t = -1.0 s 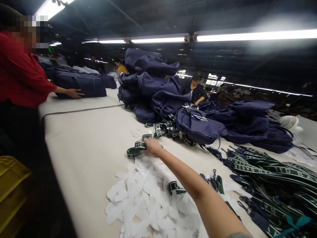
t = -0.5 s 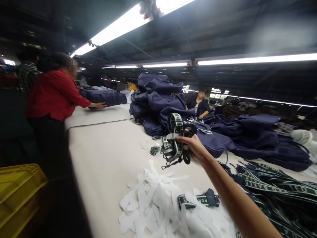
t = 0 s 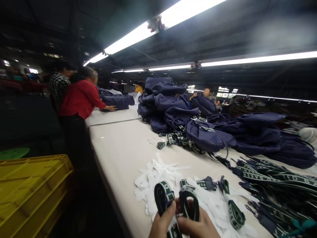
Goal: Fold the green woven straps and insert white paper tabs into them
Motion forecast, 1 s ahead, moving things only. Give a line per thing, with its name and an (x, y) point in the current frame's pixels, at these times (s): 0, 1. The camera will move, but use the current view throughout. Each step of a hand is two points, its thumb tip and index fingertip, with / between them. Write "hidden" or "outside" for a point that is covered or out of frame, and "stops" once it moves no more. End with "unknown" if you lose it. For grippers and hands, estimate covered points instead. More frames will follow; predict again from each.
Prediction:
left hand: (173, 197)/(179, 200) (179, 213)/(179, 206)
right hand: (177, 216)/(179, 210) (180, 198)/(174, 201)

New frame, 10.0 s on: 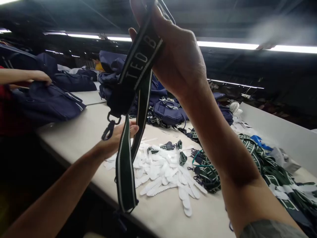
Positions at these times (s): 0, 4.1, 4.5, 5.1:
green woven strap with hooks: (135, 93) (106, 96) (119, 105) (117, 121)
right hand: (156, 16)/outside (123, 132)/(116, 137) (120, 102)/(117, 108) (118, 132)/(121, 133)

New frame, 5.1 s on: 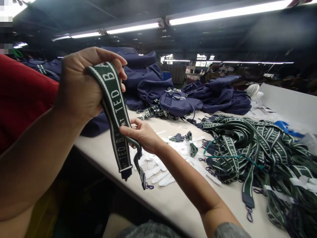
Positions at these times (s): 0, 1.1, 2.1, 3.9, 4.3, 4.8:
green woven strap with hooks: (116, 116) (123, 129) (151, 167) hidden (135, 164) (144, 175)
white paper tab: hidden hidden hidden (145, 129) (150, 129) (138, 158)
right hand: (119, 127)/(125, 127) (136, 146)/(136, 150) (155, 143)/(158, 149) (149, 131)/(149, 132) (150, 132)/(150, 135) (151, 169)/(151, 171)

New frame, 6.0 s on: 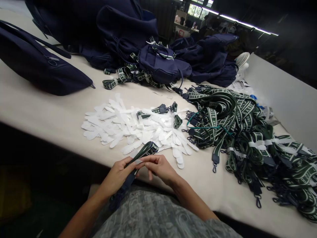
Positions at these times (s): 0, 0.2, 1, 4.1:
green woven strap with hooks: (134, 171) (137, 176) (143, 171) (145, 157)
left hand: (141, 162)/(140, 166) (143, 167)/(145, 165) (140, 157)/(141, 158) (136, 148)/(134, 159)
right hand: (142, 165)/(137, 164) (143, 165)/(141, 168) (143, 158)/(143, 161) (145, 153)/(149, 161)

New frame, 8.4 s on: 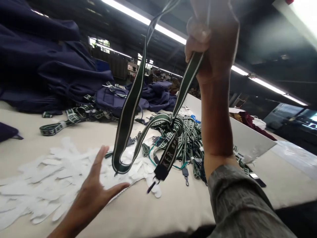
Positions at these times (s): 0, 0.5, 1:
green woven strap with hooks: (141, 93) (107, 138) (63, 159)
left hand: (127, 178)/(104, 149) (55, 135)/(56, 129) (115, 10)/(107, 11)
right hand: (231, 49)/(194, 4) (178, 131)/(166, 148) outside/(55, 204)

